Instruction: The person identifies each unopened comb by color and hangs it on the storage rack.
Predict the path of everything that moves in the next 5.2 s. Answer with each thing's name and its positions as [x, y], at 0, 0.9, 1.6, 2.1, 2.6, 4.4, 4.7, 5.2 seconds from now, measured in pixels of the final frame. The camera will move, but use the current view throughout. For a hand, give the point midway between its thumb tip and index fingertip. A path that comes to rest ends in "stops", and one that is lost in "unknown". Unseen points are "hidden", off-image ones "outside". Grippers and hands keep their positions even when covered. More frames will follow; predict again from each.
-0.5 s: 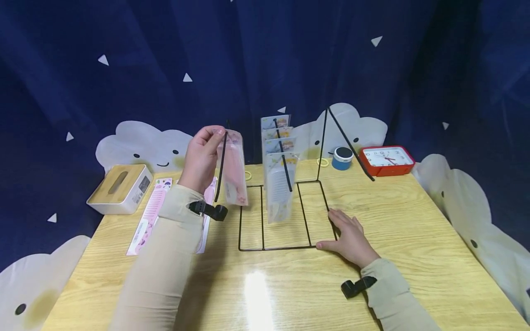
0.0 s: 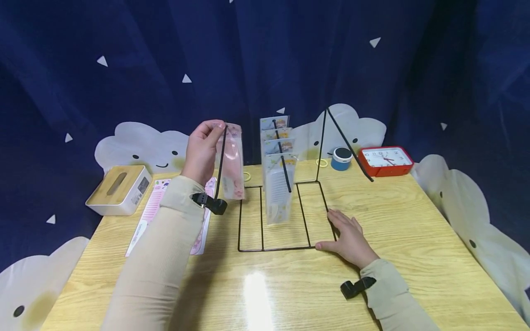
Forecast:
packaged pink comb: [204, 219] [204, 219] [205, 233] [214, 246] [212, 239] [228, 228] [236, 215] [231, 183]
left hand: [227, 124] [204, 160] [211, 189] [212, 201] [206, 185] [215, 192] [218, 180] [222, 147]

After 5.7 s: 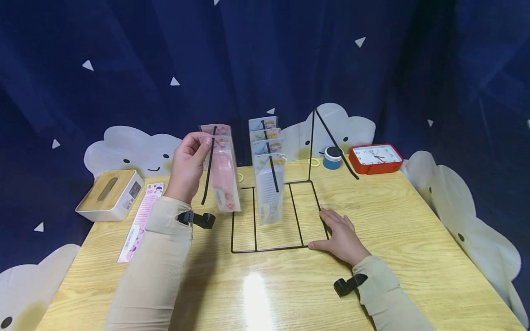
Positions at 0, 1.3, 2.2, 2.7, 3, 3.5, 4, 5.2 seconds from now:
packaged pink comb: [224, 174] [220, 140] stops
packaged pink comb with purple cartoon: [173, 200] [173, 200] [180, 235] [191, 247] [195, 250] [204, 246] [214, 238] [224, 189]
left hand: [213, 138] [185, 165] [187, 203] [188, 197] [189, 195] [198, 211] [203, 200] [211, 153]

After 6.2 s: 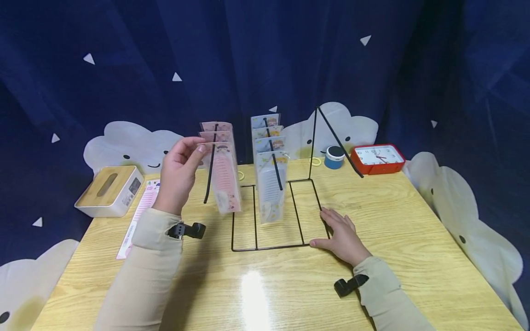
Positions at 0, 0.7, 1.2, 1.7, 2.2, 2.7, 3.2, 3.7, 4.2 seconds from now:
packaged pink comb with purple cartoon: [139, 217] [139, 217] [153, 199] [161, 228] [164, 229] [168, 234] [192, 247] [208, 256] hidden
left hand: [207, 144] [162, 185] [159, 203] [165, 206] [168, 211] [171, 204] [187, 206] [193, 207] unknown

